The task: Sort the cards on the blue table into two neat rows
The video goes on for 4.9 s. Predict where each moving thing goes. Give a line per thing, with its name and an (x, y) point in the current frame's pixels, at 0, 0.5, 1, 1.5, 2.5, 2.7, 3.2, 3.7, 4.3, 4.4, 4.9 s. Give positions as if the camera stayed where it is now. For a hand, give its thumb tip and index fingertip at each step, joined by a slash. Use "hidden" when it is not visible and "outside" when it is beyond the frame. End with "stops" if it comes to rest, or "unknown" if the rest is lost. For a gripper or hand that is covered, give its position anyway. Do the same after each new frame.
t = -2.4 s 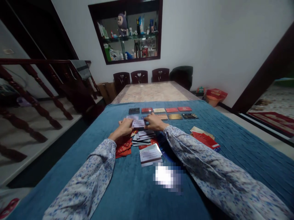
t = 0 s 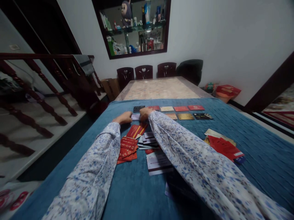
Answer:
left hand: (130, 122)/(133, 119) (130, 122)/(132, 117) (129, 123)/(130, 119) (134, 131)/(132, 132) (138, 134)/(135, 139) (136, 132)/(134, 138) (130, 129)/(133, 130) (128, 127)/(133, 127) (129, 134)/(132, 127) stops
right hand: (142, 120)/(140, 115) (143, 121)/(141, 116) (141, 119)/(138, 115) (140, 130)/(134, 127) (145, 131)/(139, 131) (143, 127)/(139, 128) (144, 126)/(139, 125) (144, 125)/(140, 121) (142, 129)/(140, 122) stops

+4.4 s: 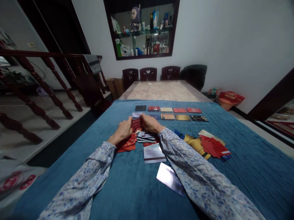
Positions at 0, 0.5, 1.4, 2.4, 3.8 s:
dark red card stack with white lettering: (136, 123) (136, 122) (136, 123) (142, 120) (153, 107)
left hand: (130, 129)/(133, 123) (131, 128)/(134, 121) (132, 128)/(133, 122) (135, 124)/(137, 120) (147, 110)/(148, 110)
right hand: (143, 125)/(140, 119) (141, 126)/(139, 117) (141, 127)/(141, 120) (147, 123)/(148, 120) (157, 110)/(157, 108)

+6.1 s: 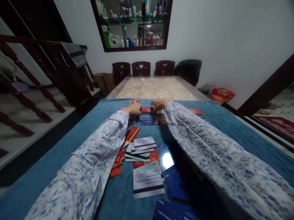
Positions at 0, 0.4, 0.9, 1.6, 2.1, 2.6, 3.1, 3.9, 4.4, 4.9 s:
red card stack with gold lettering: (119, 157) (119, 157) (119, 157) (119, 157) (112, 157) (113, 151) (116, 146) (121, 138) stops
left hand: (139, 113)/(141, 111) (135, 112)/(138, 110) (128, 118)/(132, 113) (117, 135)/(118, 134) (117, 150)/(104, 151) (111, 144)/(108, 141) (115, 136)/(118, 129) (119, 137)/(120, 133) (115, 133)/(120, 129) (115, 135)/(118, 129)
right hand: (153, 112)/(151, 107) (155, 110)/(151, 104) (151, 113)/(147, 113) (132, 135)/(131, 133) (122, 145)/(120, 142) (121, 145)/(120, 141) (122, 140)/(123, 136) (128, 126)/(126, 123) (129, 138)/(122, 124) (129, 137)/(126, 128)

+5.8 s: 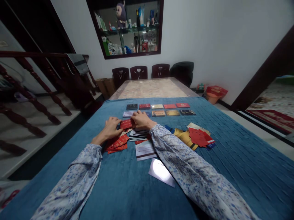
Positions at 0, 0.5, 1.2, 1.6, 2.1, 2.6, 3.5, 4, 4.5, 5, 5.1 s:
red card stack with gold lettering: (126, 124) (128, 124) (140, 119) (149, 115) (161, 108) (168, 103) (170, 104) stops
left hand: (123, 129)/(124, 123) (123, 129)/(125, 124) (135, 125)/(135, 121) (143, 120)/(143, 118) (154, 114)/(153, 112) (162, 108)/(160, 107) (165, 108)/(163, 108) (164, 108)/(163, 109) (164, 109)/(164, 109) (164, 109)/(165, 108) (164, 108)/(165, 106)
right hand: (134, 126)/(132, 121) (135, 127)/(134, 123) (147, 123)/(145, 119) (156, 119)/(154, 116) (166, 113)/(165, 110) (172, 109)/(170, 105) (174, 108)/(171, 105) (175, 108)/(172, 106) (175, 107)/(172, 107) (176, 107)/(172, 106) (175, 107)/(172, 104)

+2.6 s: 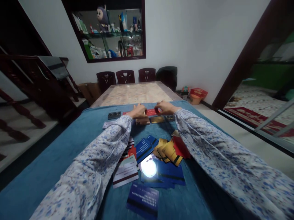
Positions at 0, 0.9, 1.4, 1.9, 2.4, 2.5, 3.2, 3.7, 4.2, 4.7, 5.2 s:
red card stack with gold emblem: (181, 146) (181, 146) (181, 146) (181, 146) (181, 146) (181, 146) (181, 146) (181, 146) (181, 146) (181, 143) (174, 138)
left hand: (147, 117)/(145, 115) (150, 116)/(149, 115) (149, 115)/(149, 116) (150, 116)/(150, 116) (150, 116)/(151, 114) (150, 115)/(151, 113) (153, 121)/(157, 118) (169, 135)/(173, 134) (187, 155)/(183, 150) (183, 150)/(175, 144) (170, 139)/(166, 139)
right hand: (157, 116)/(155, 112) (160, 114)/(157, 111) (160, 114)/(158, 113) (161, 114)/(158, 113) (161, 113)/(158, 112) (160, 113)/(158, 110) (167, 117)/(163, 113) (174, 124)/(169, 121) (176, 128)/(172, 124) (173, 128)/(169, 126) (172, 130)/(169, 128)

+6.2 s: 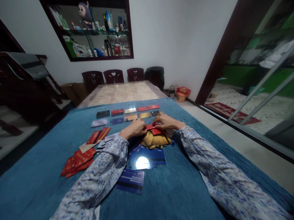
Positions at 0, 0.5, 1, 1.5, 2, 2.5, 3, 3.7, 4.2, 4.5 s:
red card stack with gold emblem: (151, 127) (149, 123) (148, 122) (147, 122) (147, 121) (147, 119) (147, 119) (149, 120) (152, 113) (154, 109)
left hand: (145, 130)/(143, 134) (142, 123)/(144, 126) (140, 122)/(144, 124) (139, 123)/(144, 119) (140, 126)/(143, 119) (140, 126)/(143, 118) (140, 125)/(143, 117) (144, 125)/(144, 120) (146, 119)/(147, 116) (149, 115)/(148, 113)
right hand: (155, 127)/(152, 127) (156, 122)/(151, 123) (154, 119)/(150, 117) (154, 120)/(150, 117) (154, 122)/(150, 116) (154, 122)/(149, 114) (154, 123)/(150, 114) (155, 124)/(151, 116) (159, 116)/(155, 112) (160, 112)/(156, 109)

